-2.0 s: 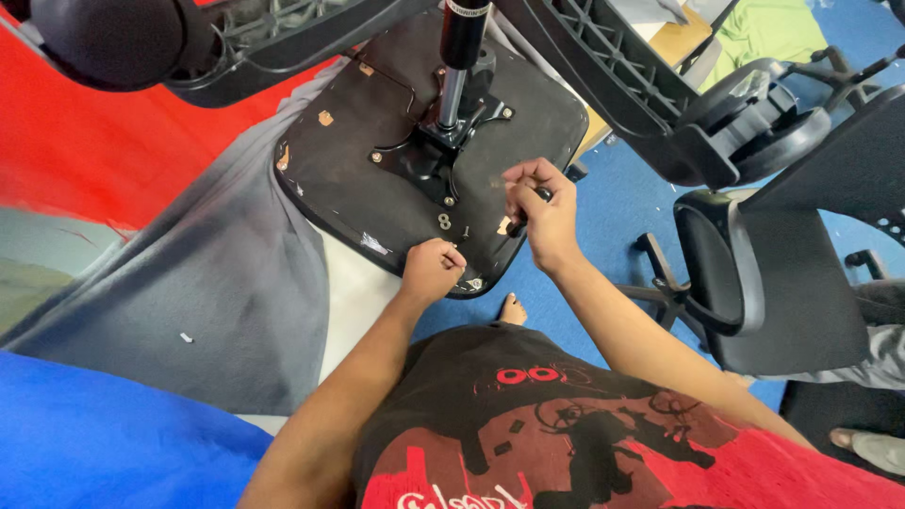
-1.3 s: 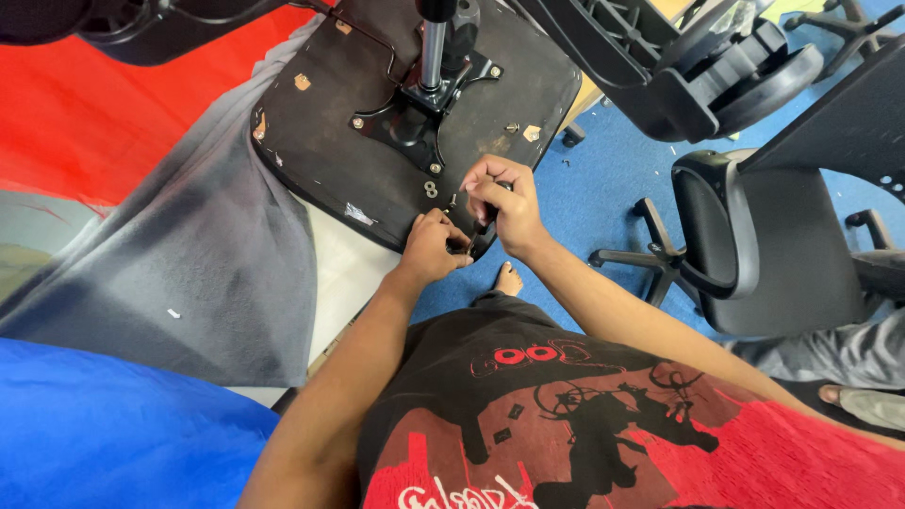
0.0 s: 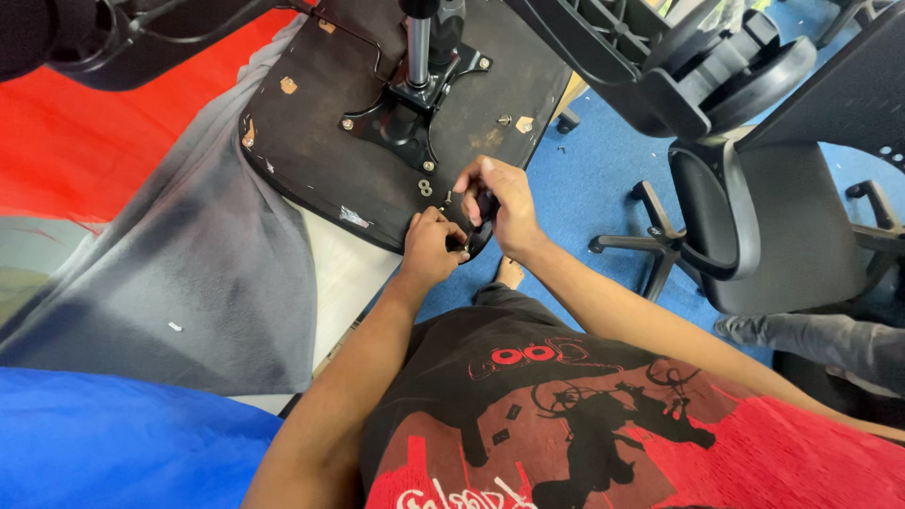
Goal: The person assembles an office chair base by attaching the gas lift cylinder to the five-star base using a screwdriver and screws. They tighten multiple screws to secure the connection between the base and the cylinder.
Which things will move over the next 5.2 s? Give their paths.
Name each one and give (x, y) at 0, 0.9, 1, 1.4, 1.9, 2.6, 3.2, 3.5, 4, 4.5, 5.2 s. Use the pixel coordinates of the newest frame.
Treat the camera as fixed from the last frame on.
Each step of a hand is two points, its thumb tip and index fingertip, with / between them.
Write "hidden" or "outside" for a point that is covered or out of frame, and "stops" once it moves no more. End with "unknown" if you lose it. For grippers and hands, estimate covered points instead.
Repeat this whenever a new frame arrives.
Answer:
black-handled screwdriver: (485, 208) (475, 208) (470, 206) (475, 205) (467, 209) (462, 217) (471, 221) (482, 228) (469, 240) (461, 243) (464, 222)
right hand: (488, 161)/(463, 191) (468, 162)/(444, 185) (474, 158)/(438, 179) (482, 181)/(448, 192) (465, 195)/(456, 192) (448, 201)/(444, 231) (466, 194)/(457, 235) (490, 209)/(468, 234) (472, 227)/(456, 234) (463, 234)/(445, 229) (461, 211)/(448, 193)

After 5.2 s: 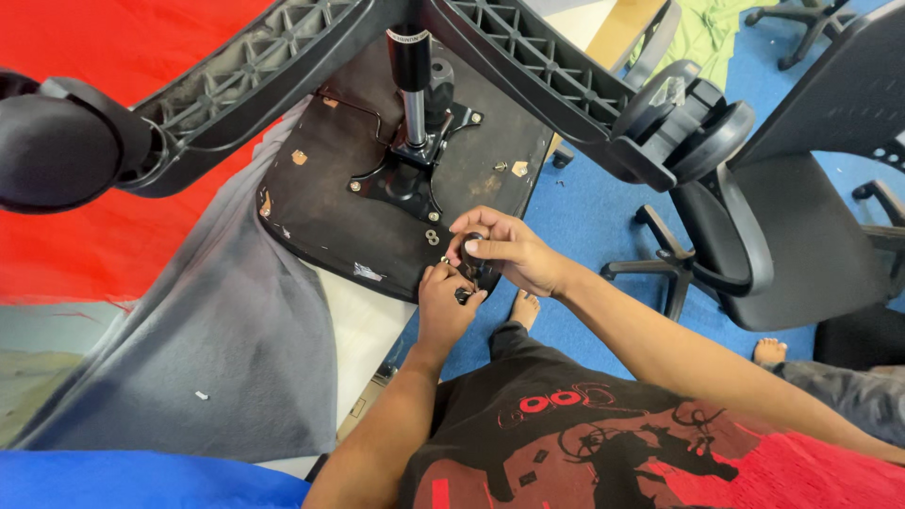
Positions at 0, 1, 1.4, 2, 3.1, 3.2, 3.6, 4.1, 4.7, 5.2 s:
black-handled screwdriver: (474, 257) (482, 254) (481, 251) (475, 276) (482, 245) (482, 245) (485, 245) (493, 254) (480, 262) (472, 260)
right hand: (469, 247)/(456, 233) (480, 225)/(466, 240) (479, 225)/(474, 232) (455, 251)/(451, 264) (475, 208)/(460, 229) (475, 210)/(462, 230) (479, 210)/(469, 231) (492, 224)/(481, 257) (474, 240)/(466, 252) (469, 249)/(459, 248)

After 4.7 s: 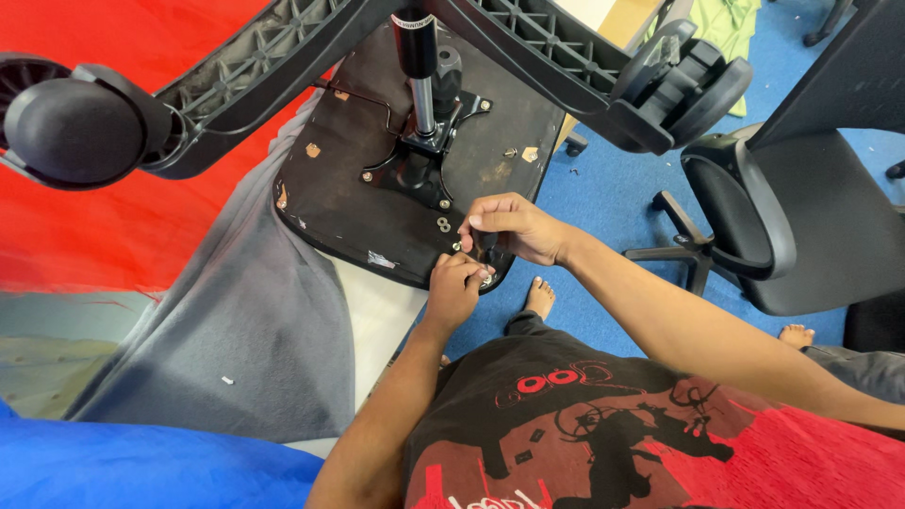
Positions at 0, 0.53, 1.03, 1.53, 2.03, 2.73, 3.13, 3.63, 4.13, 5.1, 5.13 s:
black-handled screwdriver: (484, 239) (476, 238) (482, 226) (520, 169) (556, 116) (535, 142) (540, 161) (536, 141) (563, 139) (559, 142) (557, 143)
left hand: (484, 271)/(492, 270) (485, 266)/(490, 266) (485, 262)/(487, 262) (504, 226)/(499, 227) (508, 229)/(504, 226) (495, 224)/(493, 217) (504, 220)/(504, 210) (506, 221)/(499, 220) (517, 213)/(496, 217) (503, 225)/(492, 232) (502, 226)/(491, 234)
right hand: (476, 217)/(470, 230) (472, 227)/(462, 227) (475, 199)/(461, 223) (557, 114)/(532, 146) (567, 79)/(541, 107) (528, 107)/(513, 133) (526, 139)/(500, 161) (529, 157)/(518, 143) (564, 151)/(545, 130) stops

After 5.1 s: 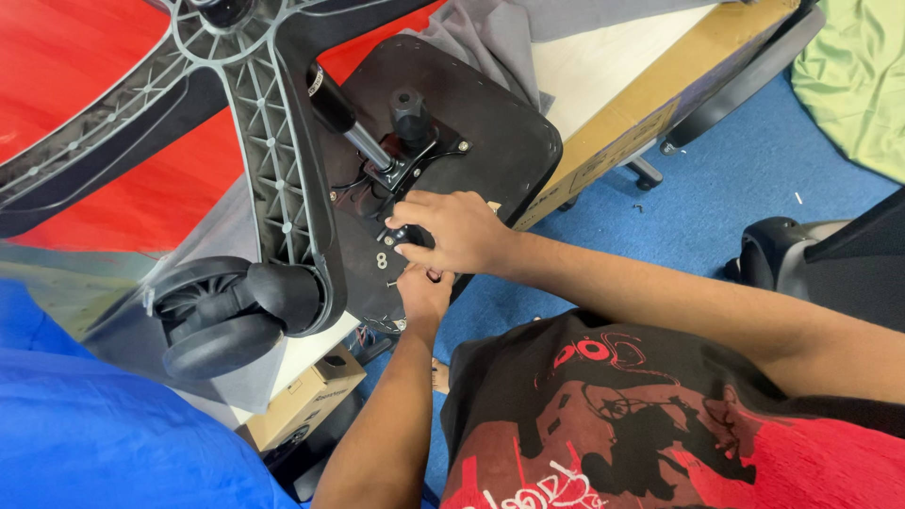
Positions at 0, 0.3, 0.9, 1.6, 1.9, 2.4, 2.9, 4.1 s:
black-handled screwdriver: (412, 238) (409, 239) (405, 242) (404, 239) (411, 230) (397, 169) outside outside
left hand: (450, 268)/(438, 273) (452, 266)/(439, 271) (459, 267)/(451, 266) (458, 267)/(451, 269) (457, 266)/(451, 267) (397, 259)/(395, 248) (165, 161)/(190, 175) (206, 13)/outside
right hand: (403, 251)/(395, 224) (401, 255)/(394, 226) (393, 256)/(397, 225) (392, 250)/(401, 223) (407, 248)/(404, 204) (386, 149)/(401, 89) outside outside

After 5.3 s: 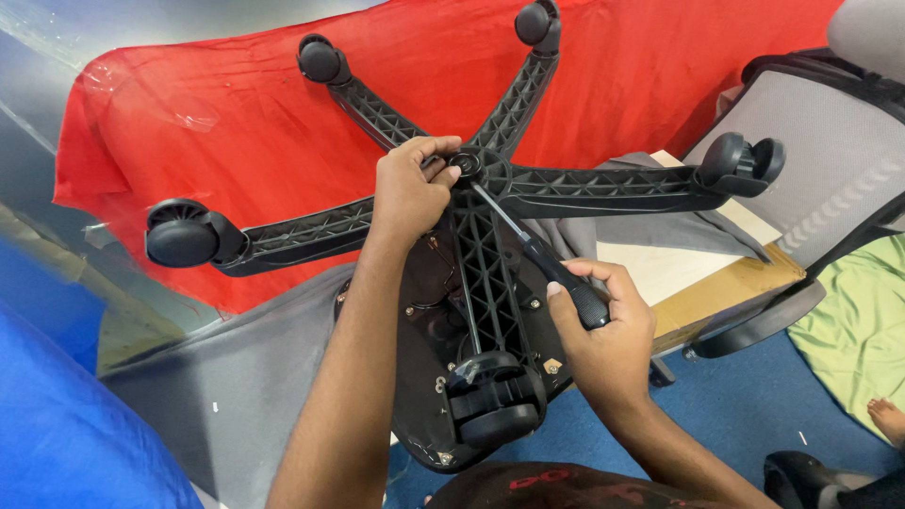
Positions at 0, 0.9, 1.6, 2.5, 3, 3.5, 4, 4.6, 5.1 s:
black-handled screwdriver: (547, 262) (532, 227) (514, 198) (498, 214) (490, 230) (494, 211) (488, 218) (513, 234) (504, 244)
left hand: (456, 171)/(460, 142) (439, 166)/(457, 154) (439, 168)/(447, 153) (436, 168)/(446, 146) (440, 161)/(451, 151) (445, 158)/(450, 137) (443, 160)/(451, 141) (466, 154)/(456, 132) (471, 162)/(450, 156)
right hand: (554, 284)/(570, 264) (542, 258)/(548, 228) (526, 220)/(530, 194) (500, 236)/(511, 218) (489, 252)/(503, 229) (495, 233)/(509, 215) (487, 241)/(499, 223) (504, 263)/(517, 274) (504, 277)/(507, 292)

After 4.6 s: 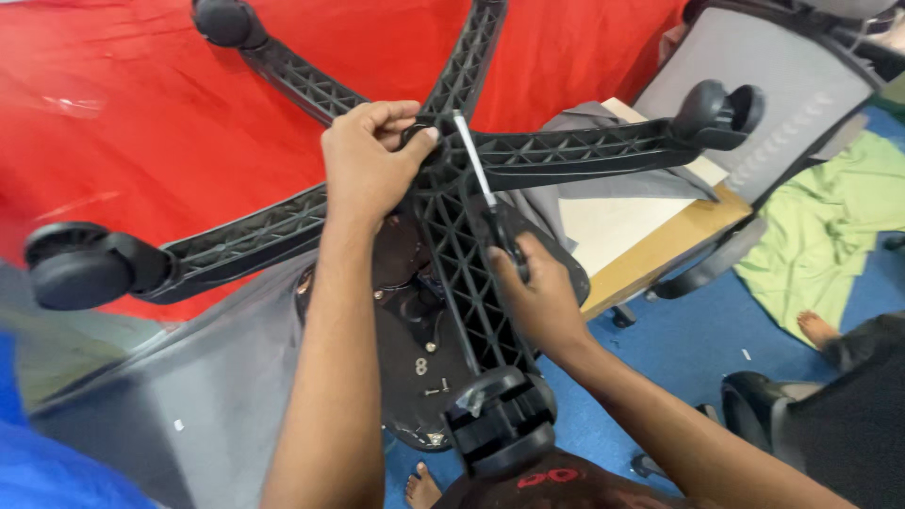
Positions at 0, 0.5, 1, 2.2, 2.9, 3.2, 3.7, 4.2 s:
black-handled screwdriver: (496, 216) (488, 228) (504, 259) (459, 374) (459, 356) (452, 355) hidden hidden
left hand: (434, 129)/(417, 102) (442, 138)/(416, 133) (430, 137)/(420, 138) (412, 371)/(393, 357) (444, 357)/(429, 325) (441, 359)/(430, 316) (437, 356)/(426, 323) (429, 347)/(423, 324)
right hand: (492, 250)/(505, 260) (493, 266)/(496, 281) (506, 299)/(517, 318) (472, 387)/(480, 376) (457, 360)/(470, 357) (453, 357)/(467, 354) (456, 356)/(467, 347) (428, 361)/(438, 354)

